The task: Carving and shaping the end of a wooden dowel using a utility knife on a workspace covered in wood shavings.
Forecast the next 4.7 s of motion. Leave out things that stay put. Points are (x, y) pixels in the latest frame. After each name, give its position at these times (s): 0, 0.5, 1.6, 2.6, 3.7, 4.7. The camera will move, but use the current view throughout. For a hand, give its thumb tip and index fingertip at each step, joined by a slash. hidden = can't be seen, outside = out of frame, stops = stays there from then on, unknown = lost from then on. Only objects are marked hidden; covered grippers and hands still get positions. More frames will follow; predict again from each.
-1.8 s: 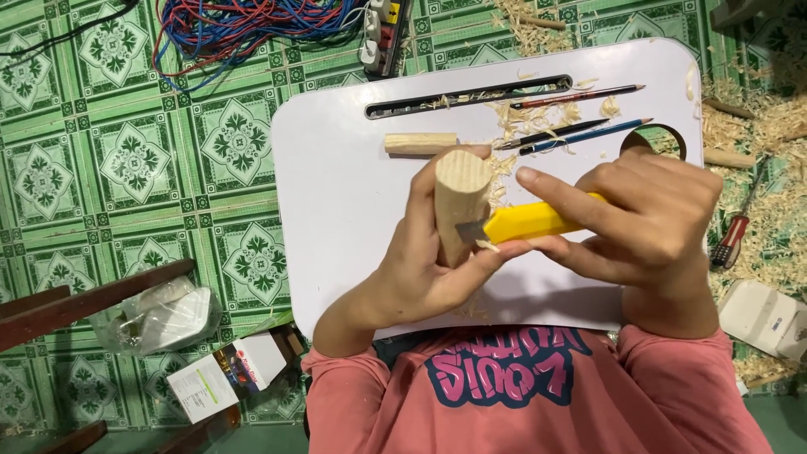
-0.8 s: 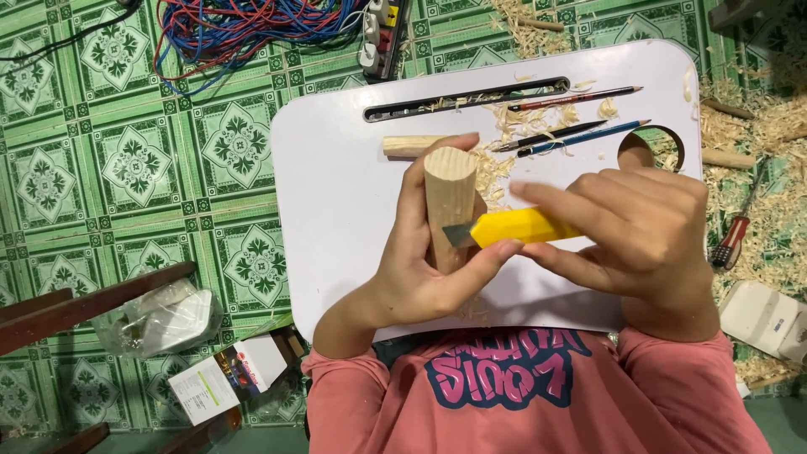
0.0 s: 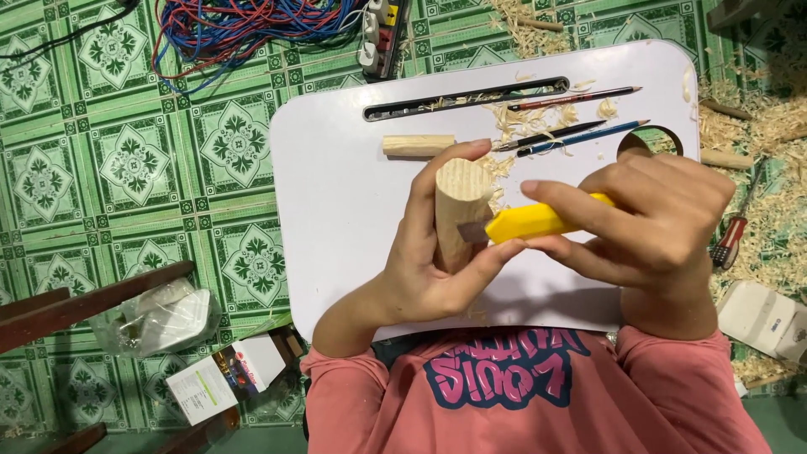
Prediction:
long thick wooden dowel: (460, 213) (452, 207) (461, 220) (442, 216) (461, 220) (467, 223)
yellow utility knife: (542, 219) (533, 214) (540, 228) (558, 224) (551, 224) (538, 236)
left hand: (513, 247)/(484, 152) (505, 231)/(472, 161) (517, 253)/(494, 173) (512, 253)/(472, 170) (520, 247)/(499, 181) (515, 266)/(486, 136)
right hand: (525, 238)/(526, 186) (517, 237)/(525, 177) (522, 250)/(532, 189) (532, 244)/(551, 177) (537, 248)/(540, 182) (525, 246)/(531, 205)

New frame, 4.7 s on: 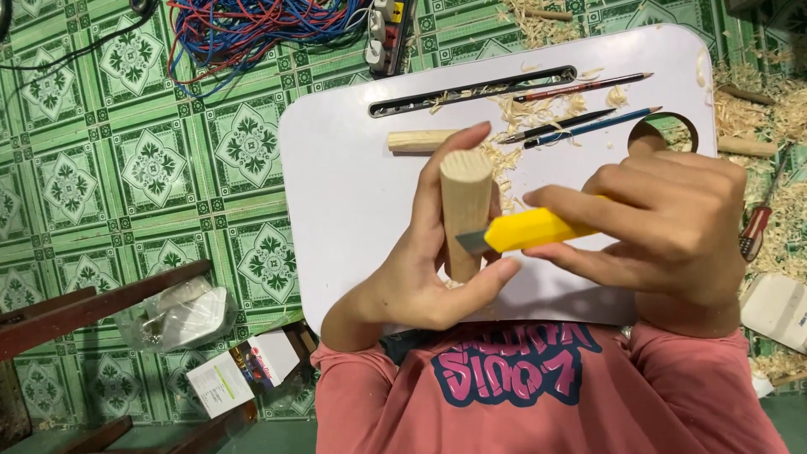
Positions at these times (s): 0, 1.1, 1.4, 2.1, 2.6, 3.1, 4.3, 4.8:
long thick wooden dowel: (465, 214) (445, 170) (445, 180) (443, 157) (467, 174) (466, 188) (466, 180) (471, 182)
yellow utility knife: (540, 227) (530, 164) (562, 171) (525, 222) (533, 222) (536, 219) (541, 230) (541, 227)
left hand: (514, 256)/(483, 127) (497, 184)/(461, 130) (432, 169)/(466, 142) (411, 165)/(467, 122) (513, 247)/(472, 123) (510, 243)/(471, 143) (528, 259)/(448, 127) (518, 254)/(452, 136)
right hand: (526, 237)/(532, 196) (509, 189)/(528, 131) (535, 197)/(553, 140) (515, 237)/(512, 193) (521, 241)/(524, 193) (517, 243)/(524, 185) (523, 251)/(527, 197) (529, 249)/(528, 191)

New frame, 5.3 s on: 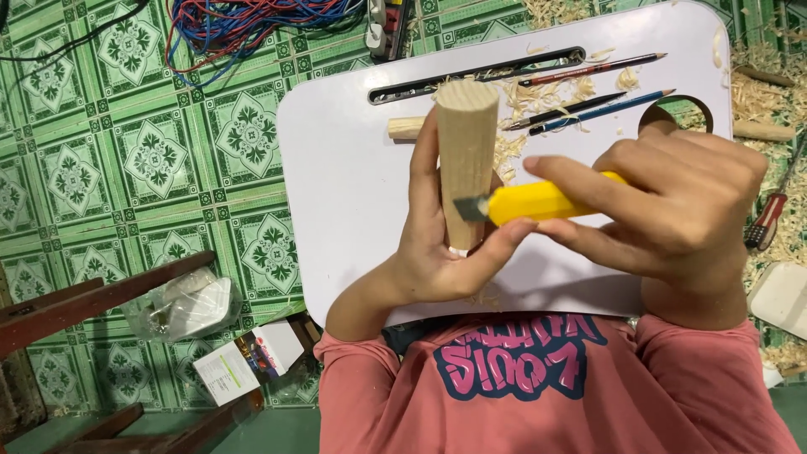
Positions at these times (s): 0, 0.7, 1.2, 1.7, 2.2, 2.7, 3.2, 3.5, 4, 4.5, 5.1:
long thick wooden dowel: (467, 164) (475, 172) (477, 173) (469, 175) (474, 181) (474, 181) (468, 177) (481, 191) (471, 164) stops
yellow utility knife: (545, 201) (546, 217) (551, 213) (549, 204) (545, 210) (548, 210) (548, 196) (641, 143) (593, 160) (535, 231) (541, 222)
left hand: (522, 226)/(439, 113) (518, 245)/(453, 119) (524, 238)/(459, 115) (513, 231)/(448, 131) (523, 232)/(492, 110) (523, 232)/(480, 114) (519, 215)/(465, 115) (503, 243)/(474, 138) (433, 162)/(483, 119) (478, 245)/(454, 122) (515, 252)/(453, 126)
right hand: (534, 220)/(532, 162) (546, 240)/(537, 177) (551, 230)/(540, 173) (537, 231)/(546, 156) (530, 234)/(539, 168) (532, 227)/(539, 166) (536, 220)/(541, 156) (612, 176)/(649, 93) (583, 165)/(615, 125) (530, 250)/(521, 192) (523, 249)/(531, 187)

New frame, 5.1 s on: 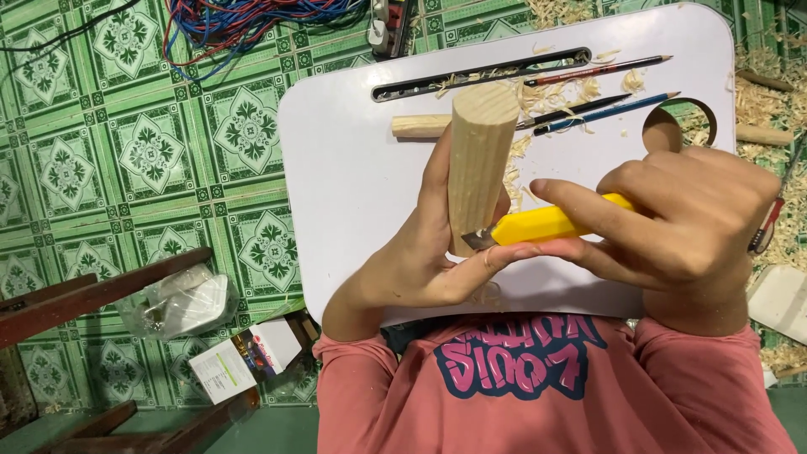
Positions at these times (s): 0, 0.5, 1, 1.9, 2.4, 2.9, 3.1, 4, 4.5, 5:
long thick wooden dowel: (478, 168) (469, 166) (465, 167) (472, 165) (465, 178) (472, 177) (467, 174) (470, 174) (485, 183) (470, 177)
yellow utility knife: (550, 222) (547, 213) (534, 213) (541, 188) (549, 213) (552, 208) (550, 202) (555, 211) (554, 223) (548, 210)
left hand: (522, 252)/(462, 123) (520, 237)/(456, 125) (509, 241)/(456, 123) (512, 211)/(464, 102) (525, 253)/(459, 96) (519, 239)/(467, 110) (518, 231)/(460, 109) (541, 246)/(464, 99) (531, 255)/(482, 111) (529, 235)/(468, 110)
right hand: (531, 249)/(539, 186) (529, 244)/(541, 171) (517, 242)/(528, 172) (536, 216)/(536, 142) (537, 231)/(536, 172) (544, 235)/(536, 171) (545, 231)/(540, 157) (543, 234)/(546, 172) (547, 241)/(541, 186) (545, 235)/(539, 165)

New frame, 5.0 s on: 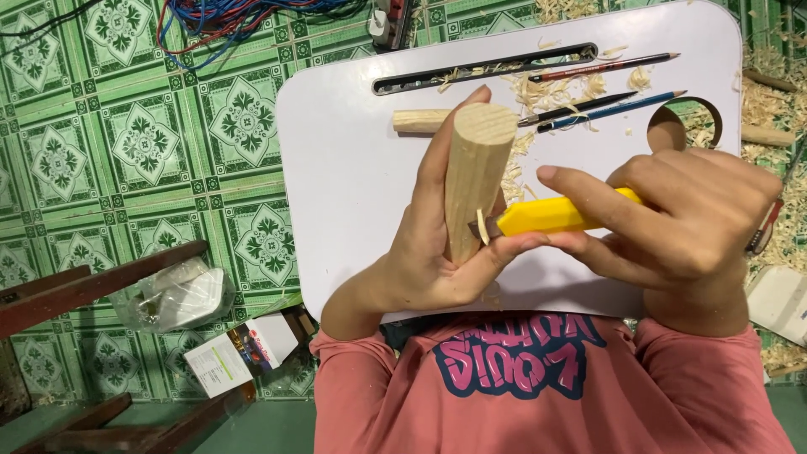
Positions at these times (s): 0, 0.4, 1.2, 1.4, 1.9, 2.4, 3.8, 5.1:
long thick wooden dowel: (475, 180) (476, 183) (470, 181) (469, 187) (475, 184) (465, 181) (459, 191) (459, 191)
left hand: (534, 240)/(476, 111) (528, 239)/(491, 113) (526, 227)/(478, 113) (525, 235)/(484, 115) (525, 232)/(490, 116) (525, 220)/(486, 106) (527, 241)/(481, 95) (515, 232)/(479, 123)
right hand: (551, 241)/(546, 168) (546, 234)/(539, 170) (544, 235)/(543, 158) (547, 237)/(541, 162) (569, 230)/(548, 152) (552, 235)/(542, 156) (536, 229)/(545, 170) (537, 228)/(536, 158)

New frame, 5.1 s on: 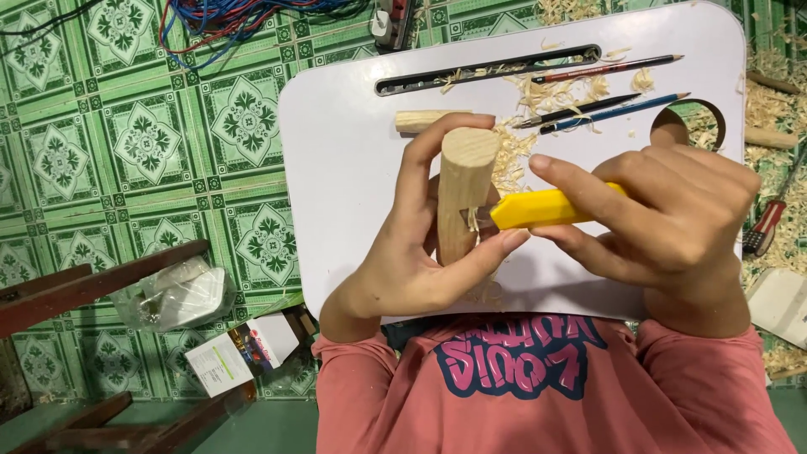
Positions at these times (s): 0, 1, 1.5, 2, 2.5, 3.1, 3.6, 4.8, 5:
long thick wooden dowel: (464, 194) (460, 194) (464, 202) (472, 200) (480, 203) (478, 197) (475, 204) stops
yellow utility knife: (547, 208) (553, 212) (554, 218) (570, 216) (574, 222) (570, 216) (572, 216) (563, 216) (555, 216)
left hand: (520, 235)/(485, 127) (528, 243)/(493, 133) (524, 245)/(498, 139) (538, 244)/(504, 142) (543, 249)/(512, 150) (539, 244)/(503, 146) (536, 245)/(499, 159) (528, 241)/(500, 168) (525, 236)/(497, 168)
right hand: (542, 232)/(542, 161) (553, 226)/(550, 161) (550, 243)/(543, 175) (568, 237)/(561, 173) (576, 241)/(565, 181) (570, 243)/(562, 177) (566, 244)/(564, 174) (545, 237)/(553, 177) (545, 241)/(550, 174)

